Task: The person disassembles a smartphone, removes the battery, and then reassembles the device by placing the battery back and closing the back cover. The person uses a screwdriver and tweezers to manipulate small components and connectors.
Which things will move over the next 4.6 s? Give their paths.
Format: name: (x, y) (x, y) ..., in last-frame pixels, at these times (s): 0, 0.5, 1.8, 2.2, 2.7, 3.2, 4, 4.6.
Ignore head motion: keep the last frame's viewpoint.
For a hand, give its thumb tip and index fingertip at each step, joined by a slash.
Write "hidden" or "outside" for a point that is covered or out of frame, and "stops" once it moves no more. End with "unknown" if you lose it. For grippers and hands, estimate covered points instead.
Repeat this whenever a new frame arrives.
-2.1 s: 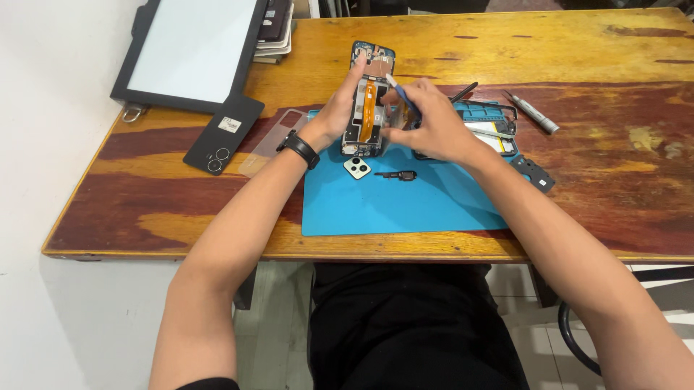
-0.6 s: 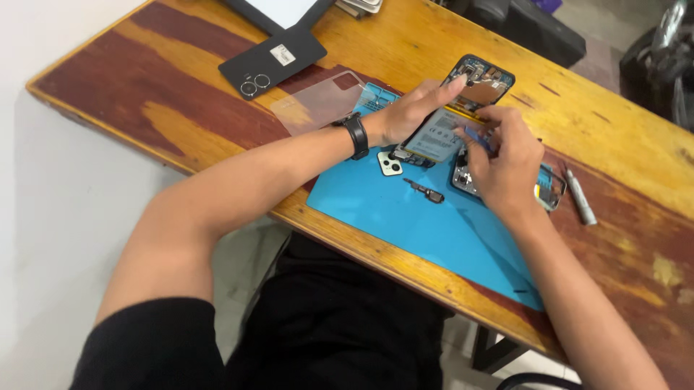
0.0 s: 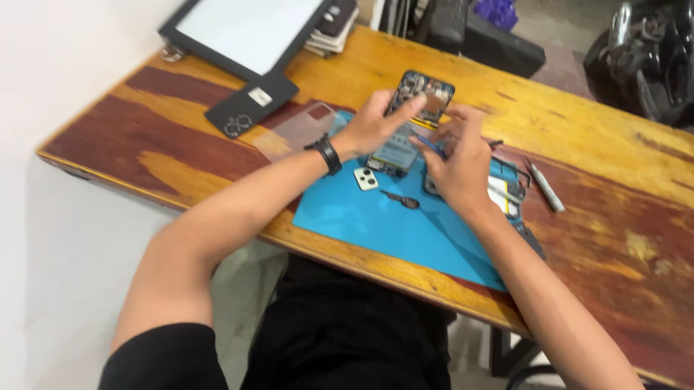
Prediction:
left hand: (419, 106)/(427, 108) (423, 132)/(425, 124) (421, 138)/(421, 122) (423, 136)/(431, 116) (425, 133)/(428, 117) (423, 131)/(423, 119) (421, 122)/(425, 114) (422, 124)/(428, 111)
right hand: (416, 144)/(450, 117) (423, 149)/(436, 130) (459, 149)/(436, 126) (459, 155)/(434, 126) (458, 151)/(433, 125) stops

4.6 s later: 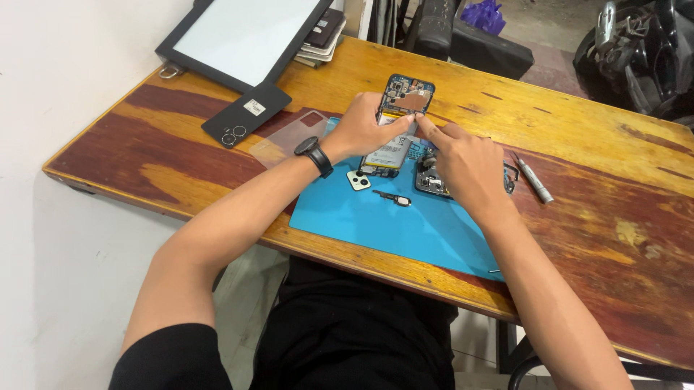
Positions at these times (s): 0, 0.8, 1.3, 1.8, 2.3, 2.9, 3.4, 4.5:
opened smartphone chassis: (397, 126) (402, 126) (407, 133) (409, 133) (409, 133) (398, 125) (377, 108) (364, 87)
white phone battery with yellow edges: (390, 142) (395, 142) (400, 149) (403, 148) (402, 148) (395, 138) (381, 117) (366, 97)
blue pry tool with white tip: hidden (449, 134) (449, 135) (460, 136) (457, 139) (446, 138) (426, 159) (503, 178)
phone mid-frame housing: (484, 172) (484, 172) (484, 172) (484, 172) (484, 172) (484, 172) (484, 172) (472, 159)
left hand: (410, 120)/(415, 108) (414, 125)/(418, 112) (420, 144)/(426, 123) (422, 143)/(426, 123) (424, 139)/(427, 121) (413, 126)/(410, 112) (387, 104)/(383, 97) (372, 76)/(368, 66)
right hand: (442, 146)/(419, 117) (437, 128)/(445, 116) (430, 127)/(438, 136) (436, 124)/(437, 133) (435, 127)/(437, 133) (437, 131)/(439, 121) (423, 165)/(420, 152) (466, 169)/(458, 152)

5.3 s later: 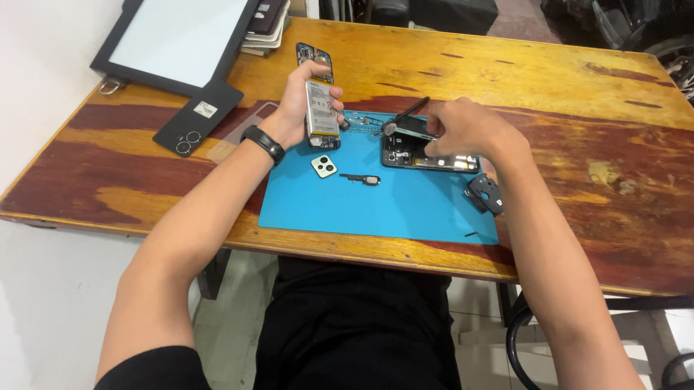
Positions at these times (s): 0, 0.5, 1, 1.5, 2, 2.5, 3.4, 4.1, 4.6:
opened smartphone chassis: (320, 96) (321, 94) (320, 94) (319, 95) (319, 94) (324, 99) (342, 108) stops
white phone battery with yellow edges: (322, 108) (323, 110) (322, 112) (321, 111) (322, 111) (326, 112) (343, 121) stops
small black speaker module: (363, 179) (363, 179) (363, 179) (368, 167) (360, 172) (363, 152) (342, 157) stops
left hand: (325, 64)/(327, 76) (334, 75)/(334, 90) (326, 88)/(335, 93) (326, 85)/(334, 94) (325, 85)/(335, 93) (325, 86)/(342, 95) (339, 100)/(366, 101) stops
right hand: (432, 153)/(436, 135) (442, 138)/(439, 132) (395, 143)/(394, 137) (377, 179)/(377, 167) (368, 185)/(358, 167) (367, 156)/(350, 120) (348, 155)/(347, 149) (347, 155)/(347, 150) (342, 157)/(351, 149)

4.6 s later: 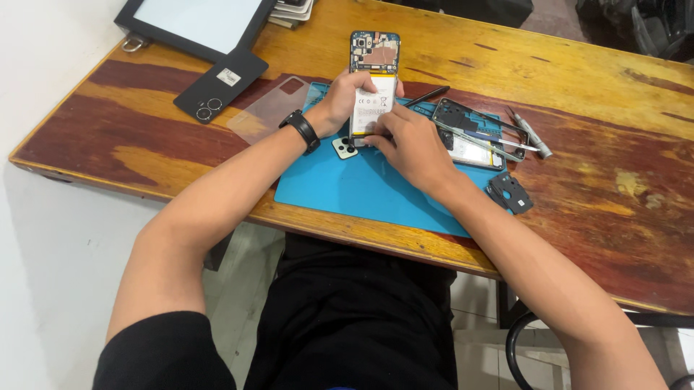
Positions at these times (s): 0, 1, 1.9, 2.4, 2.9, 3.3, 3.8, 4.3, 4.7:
opened smartphone chassis: (373, 90) (372, 86) (374, 69) (422, 44) (418, 47) (416, 54) (413, 59) (414, 56) (408, 58)
white phone battery with yellow edges: (372, 104) (371, 102) (379, 86) (421, 54) (416, 58) (416, 64) stops
small black speaker module: (367, 142) (364, 139) (381, 128) (412, 98) (410, 99) (410, 105) (408, 109) (411, 106) (424, 103)
left hand: (373, 83)/(397, 89) (371, 81)/(396, 87) (381, 72)/(394, 63) (409, 89)/(412, 74) (404, 87)/(409, 79) (410, 99)/(411, 86) (411, 103)/(415, 87) (407, 89)/(413, 88) (377, 43)/(391, 62)
right hand: (369, 141)/(379, 133) (367, 142)/(379, 133) (383, 119)/(387, 110) (422, 89)/(416, 83) (441, 78)/(418, 91) (432, 92)/(417, 94) (425, 100)/(420, 103) (422, 100)/(417, 94) (433, 88)/(422, 79)

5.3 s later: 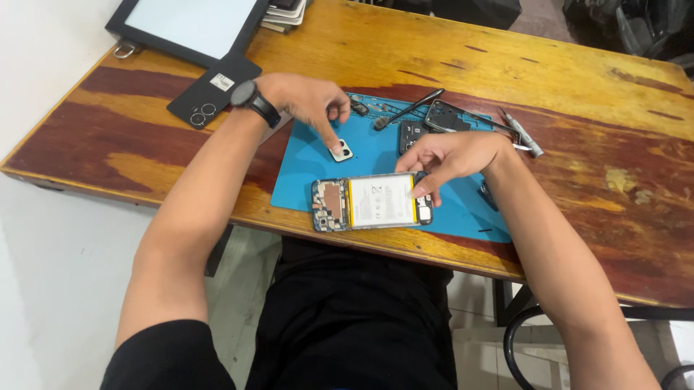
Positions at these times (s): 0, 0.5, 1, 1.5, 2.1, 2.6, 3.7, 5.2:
blue pry tool with white tip: (502, 137) (502, 137) (502, 137) (502, 137) (502, 137) (502, 130) (472, 149) (472, 149)
phone mid-frame housing: (470, 122) (470, 122) (470, 122) (470, 122) (470, 122) (470, 122) (496, 117) (452, 104)
small black speaker module: (424, 207) (412, 198) stops
square pale camera lens cover: (340, 151) (346, 115) hidden hidden hidden hidden hidden hidden
left hand: (335, 153)/(335, 127) (349, 125)/(343, 102) (370, 129)/(359, 114) (358, 186)/(350, 151) (387, 148)/(366, 131) (385, 148)/(369, 132) (385, 149)/(372, 133) (385, 128)/(401, 63)
right hand: (414, 198)/(392, 197) (402, 189)/(388, 177) (409, 200)/(417, 179) (460, 171)/(455, 115) (484, 153)/(495, 103) (489, 146)/(484, 126) (469, 130)/(464, 122) (465, 112)/(466, 103)

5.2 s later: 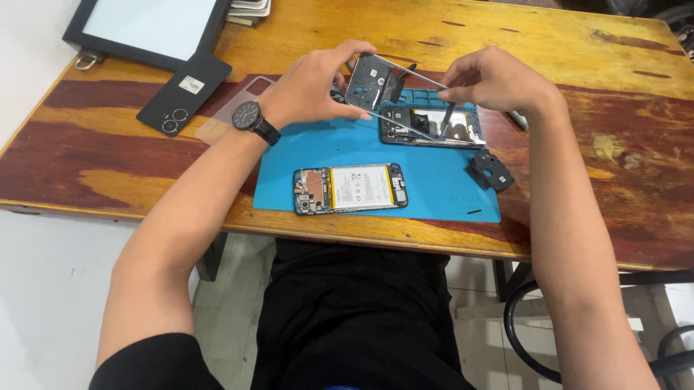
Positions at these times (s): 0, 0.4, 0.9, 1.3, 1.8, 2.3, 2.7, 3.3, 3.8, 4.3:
phone mid-frame housing: (399, 96) (398, 96) (389, 82) (367, 73) (340, 176) (350, 182) stops
left hand: (363, 121)/(372, 51) (360, 122)/(370, 53) (358, 109)/(355, 43) (329, 105)/(311, 36) (315, 213)/(288, 157) (325, 210)/(303, 176) (320, 211)/(298, 175) (322, 222)/(302, 175) stops
right hand: (444, 97)/(444, 87) (443, 98)/(441, 87) (415, 125)/(420, 58) (399, 115)/(402, 53) (380, 198)/(366, 152) (383, 202)/(376, 165) (382, 211)/(377, 171) (384, 208)/(376, 170) (383, 211)/(375, 172) (378, 217)/(366, 174)

